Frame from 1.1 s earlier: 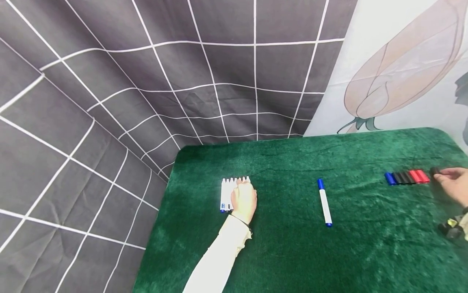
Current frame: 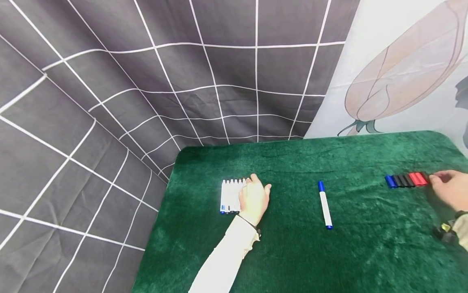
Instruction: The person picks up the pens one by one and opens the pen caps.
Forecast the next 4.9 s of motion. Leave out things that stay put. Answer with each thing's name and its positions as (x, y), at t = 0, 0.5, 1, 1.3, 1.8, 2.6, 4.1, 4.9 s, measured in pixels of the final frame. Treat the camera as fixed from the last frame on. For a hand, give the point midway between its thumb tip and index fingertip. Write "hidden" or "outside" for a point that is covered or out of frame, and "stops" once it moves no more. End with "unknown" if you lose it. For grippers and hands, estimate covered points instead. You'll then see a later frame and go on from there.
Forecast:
white marker with blue end: (325, 209) (325, 209) (325, 209) (327, 211) (321, 197) (314, 191) (311, 198) (309, 198)
blue marker cap: (321, 186) (321, 186) (321, 186) (321, 186) (325, 186) (325, 184) (321, 198) (318, 196)
left hand: (265, 183) (303, 187) (328, 200) (329, 205) (321, 203) (313, 192) (319, 197) (313, 198)
right hand: (447, 178) (418, 167) (382, 168) (373, 172) (365, 174) (341, 175) (322, 202) (319, 198)

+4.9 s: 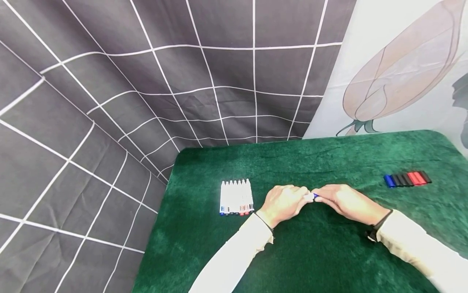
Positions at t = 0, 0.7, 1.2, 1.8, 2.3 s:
white marker with blue end: (308, 198) (304, 198) (281, 186) (285, 183) (277, 183)
blue marker cap: (317, 196) (315, 197) (339, 186) (338, 184) (358, 179)
left hand: (312, 198) (310, 199) (290, 190) (289, 186) (282, 183)
right hand: (318, 199) (318, 199) (337, 188) (337, 185) (359, 182)

